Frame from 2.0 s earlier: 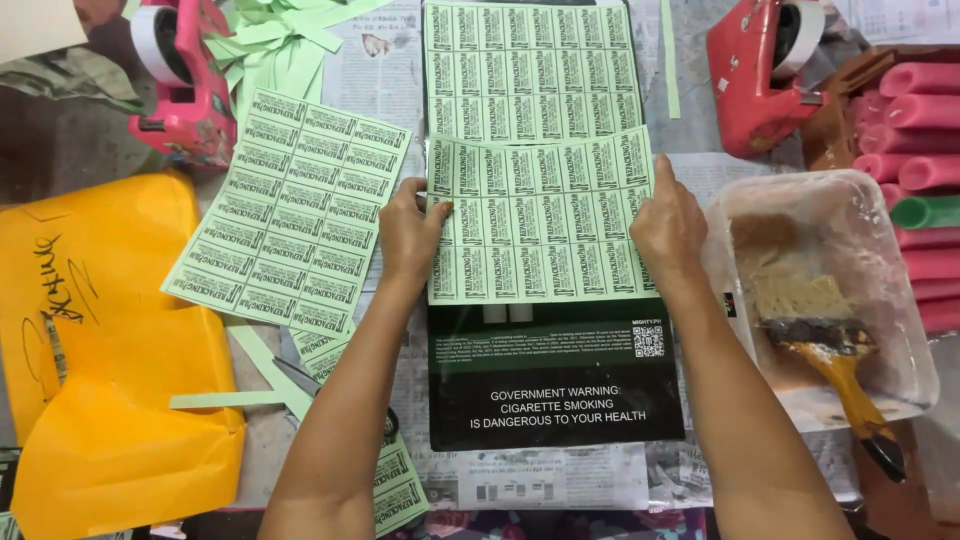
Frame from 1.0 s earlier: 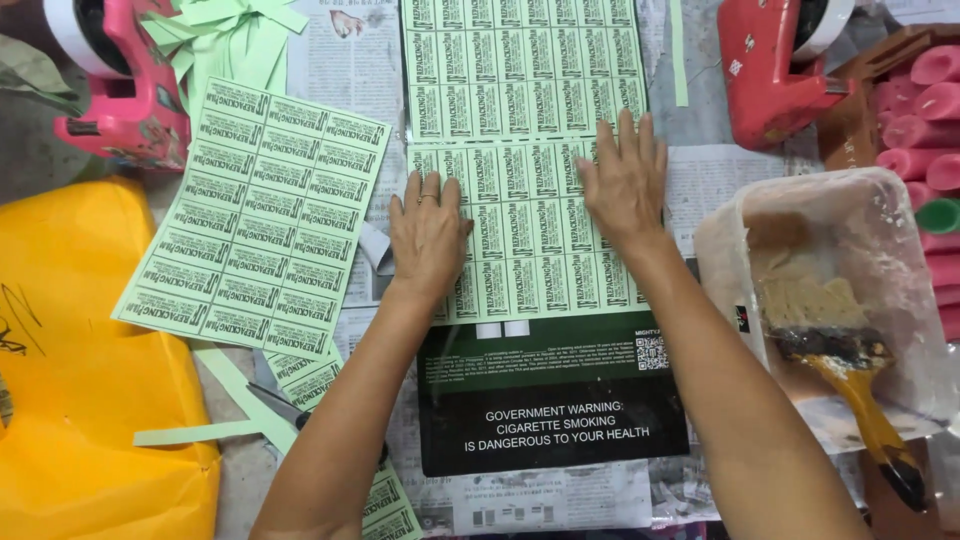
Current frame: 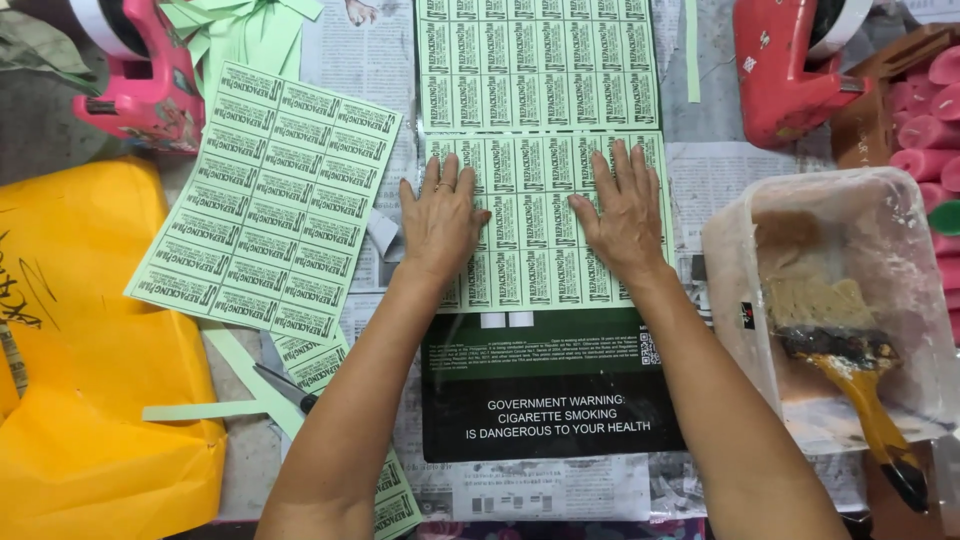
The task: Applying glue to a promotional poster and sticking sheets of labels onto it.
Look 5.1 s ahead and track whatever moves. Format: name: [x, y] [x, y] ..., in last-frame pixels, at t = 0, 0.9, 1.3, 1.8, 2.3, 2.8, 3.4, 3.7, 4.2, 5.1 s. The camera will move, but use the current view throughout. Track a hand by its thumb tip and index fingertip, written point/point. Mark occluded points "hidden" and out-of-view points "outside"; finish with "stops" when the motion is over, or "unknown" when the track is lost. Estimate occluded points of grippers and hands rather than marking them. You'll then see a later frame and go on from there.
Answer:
large green label sheet: [547, 219] [550, 235] [544, 239] [529, 274] stops
black-handled scissors: [306, 401] [306, 401] [306, 401] [306, 401] [306, 401] [306, 401] [306, 401] [306, 401] [306, 401] [288, 438]
stack of green label strips: [353, 430] [353, 430] [353, 430] [352, 418] [349, 412] [345, 402] [344, 409] [346, 411] [350, 408] [346, 403]
left hand: [486, 215]/[470, 172] [443, 298]/[445, 237] [441, 293]/[443, 238] [298, 518]/[288, 504] [329, 538]/[327, 519] [362, 514]/[353, 518] outside/[347, 509] outside/[326, 526] [339, 533]/[345, 533] outside
right hand: [571, 196]/[593, 156] [488, 298]/[505, 240] [587, 290]/[598, 253] outside [399, 507]/[390, 499] [389, 523]/[377, 497] [386, 510]/[358, 494] [378, 532]/[356, 497] outside/[356, 499] [328, 488]/[307, 455]

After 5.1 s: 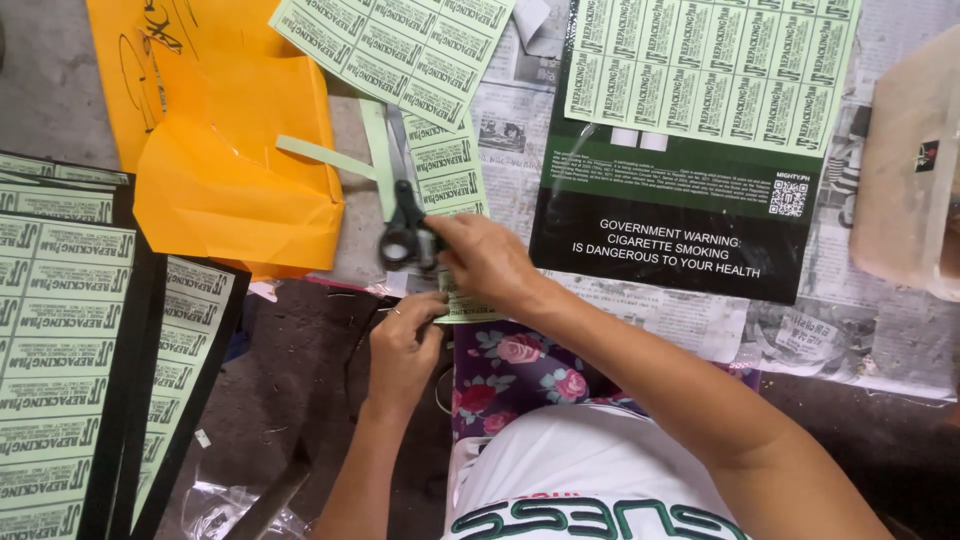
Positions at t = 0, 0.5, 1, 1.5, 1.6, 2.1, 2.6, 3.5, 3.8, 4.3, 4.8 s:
black-handled scissors: [405, 210] [386, 207] stops
left hand: [437, 321]/[449, 311] [444, 338]/[451, 325] [503, 284]/[472, 272] [500, 291]/[466, 269] [504, 299]/[467, 266] [484, 293]/[462, 270] [495, 307]/[462, 279] [477, 301]/[471, 291] [473, 297]/[469, 289] [452, 258]/[456, 262] [487, 297]/[475, 276]
right hand: [442, 258]/[426, 224] [507, 267]/[488, 250] [527, 245]/[480, 246] [531, 255]/[490, 256] [532, 256]/[489, 257] [491, 277]/[476, 252] [480, 272]/[477, 245] [482, 273]/[477, 246] [483, 272]/[478, 245] [468, 331]/[471, 267] [482, 313]/[474, 261]

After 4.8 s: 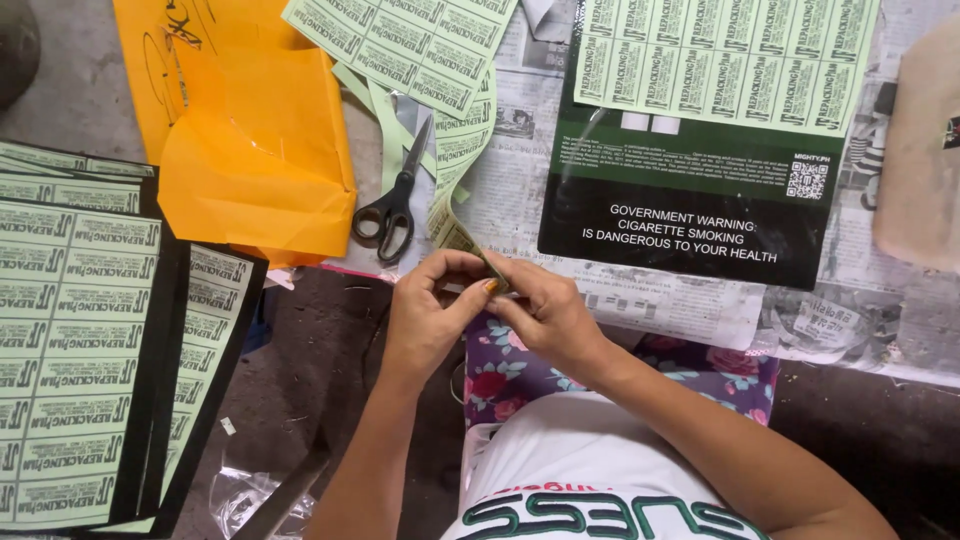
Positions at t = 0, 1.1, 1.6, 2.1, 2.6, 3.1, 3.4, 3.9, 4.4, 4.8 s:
stack of green label strips: [449, 195] [471, 198] [472, 203] [461, 186] stops
green label strip: hidden [469, 195] [414, 178] [377, 256] [530, 336] [776, 184] [901, 144] outside [761, 186] [726, 148]
left hand: [494, 285]/[483, 265] [483, 285]/[481, 278] [336, 243]/[332, 236] [276, 398]/[266, 381] [374, 341]/[350, 343] [593, 175]/[575, 70] [608, 109]/[593, 106] [757, 158]/[752, 169] [583, 146]/[573, 115] [577, 115]/[570, 83]
right hand: [490, 302]/[481, 250] [497, 303]/[482, 252] [516, 293]/[506, 271] [558, 295]/[542, 281] [646, 258]/[633, 218] [895, 233]/[899, 213] outside outside [872, 217]/[909, 185] [830, 174]/[882, 119]

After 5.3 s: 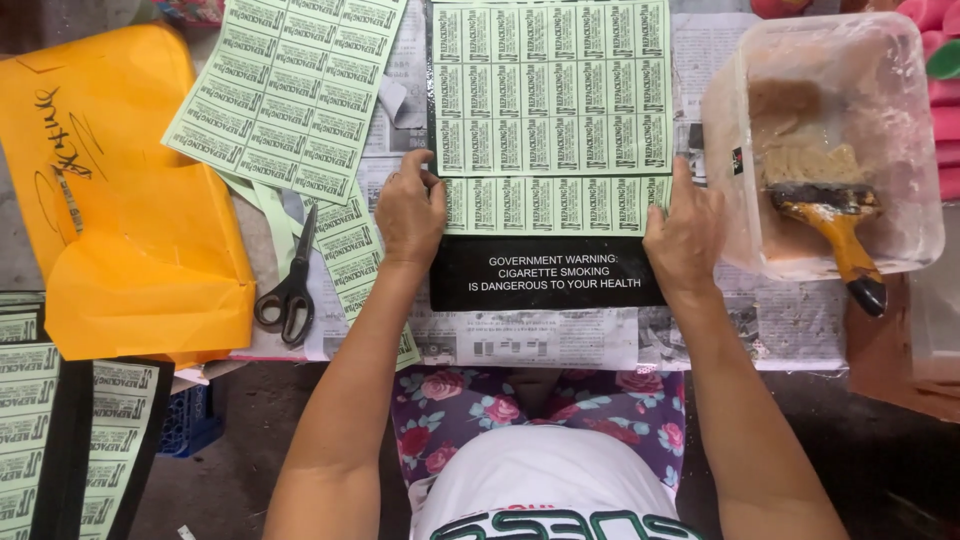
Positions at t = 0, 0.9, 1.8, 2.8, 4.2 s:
left hand: [441, 189]/[433, 160] [471, 228]/[476, 220] [474, 224]/[473, 226] [384, 392]/[386, 373] [383, 375]/[377, 369]
right hand: [657, 207]/[677, 158] [627, 219]/[625, 202] [584, 215]/[582, 200] [402, 365]/[400, 351] [373, 361]/[377, 350]

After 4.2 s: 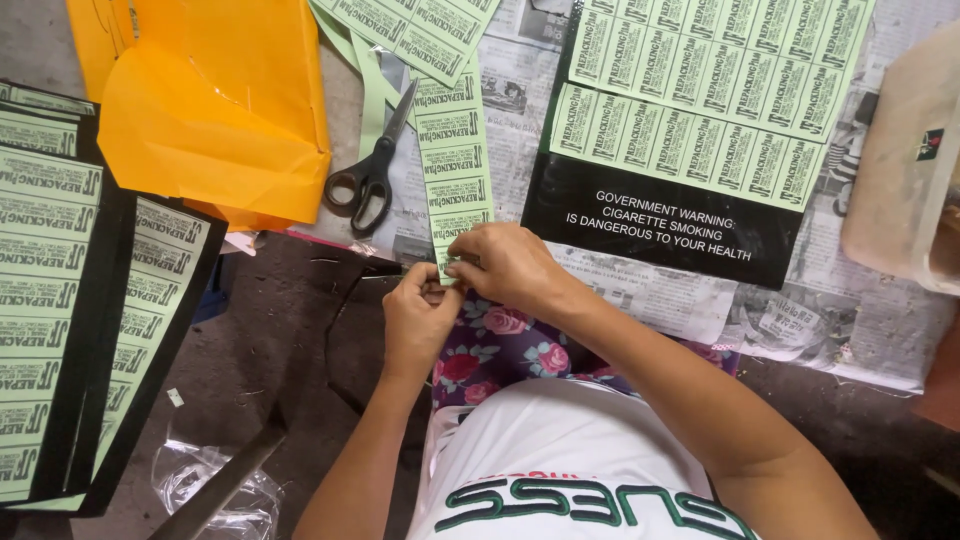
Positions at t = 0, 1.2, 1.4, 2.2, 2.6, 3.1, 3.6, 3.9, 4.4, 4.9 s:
green label strip: [453, 168] [452, 168] [450, 170] [394, 283] [657, 232] [673, 213] [676, 214] [665, 211] [667, 212] [677, 214]
left hand: [454, 288]/[449, 280] [449, 282]/[409, 248] [485, 282]/[413, 234] [321, 350]/[327, 334] [518, 208]/[512, 223] [544, 190]/[537, 187] [558, 187]/[559, 178] [565, 197]/[574, 191] [561, 196]/[570, 188] [543, 191]/[556, 155]
right hand: [452, 270]/[456, 259] [465, 256]/[447, 233] [452, 243]/[433, 210] [520, 202]/[515, 177] [789, 269]/[790, 261] [787, 248]/[812, 230] [784, 248]/[792, 221] [743, 249]/[754, 228] [746, 248]/[756, 227] [669, 270]/[683, 247]

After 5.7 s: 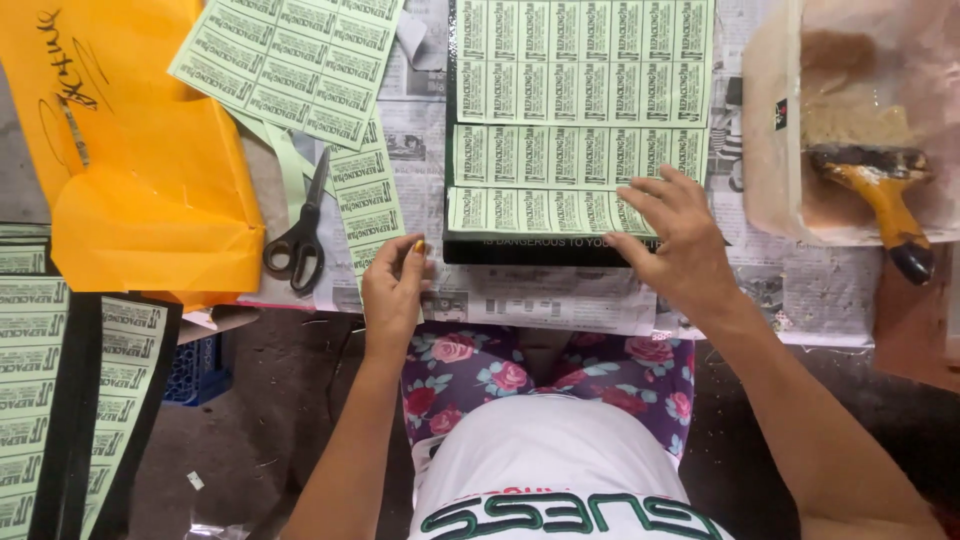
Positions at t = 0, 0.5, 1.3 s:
dark green cigarette poster: [582, 72] [583, 42] [240, 42]
large green label sheet: [583, 45] [586, 31] [217, 19]
green label strip: [579, 156] [581, 151] [382, 220]
green label strip: [570, 210] [578, 215] [435, 295]
left hand: [419, 248]/[423, 237] [482, 82]/[483, 85] [182, 219]/[104, 172]
right hand: [607, 238]/[617, 193] [610, 318]/[609, 289] [570, 289]/[559, 280]

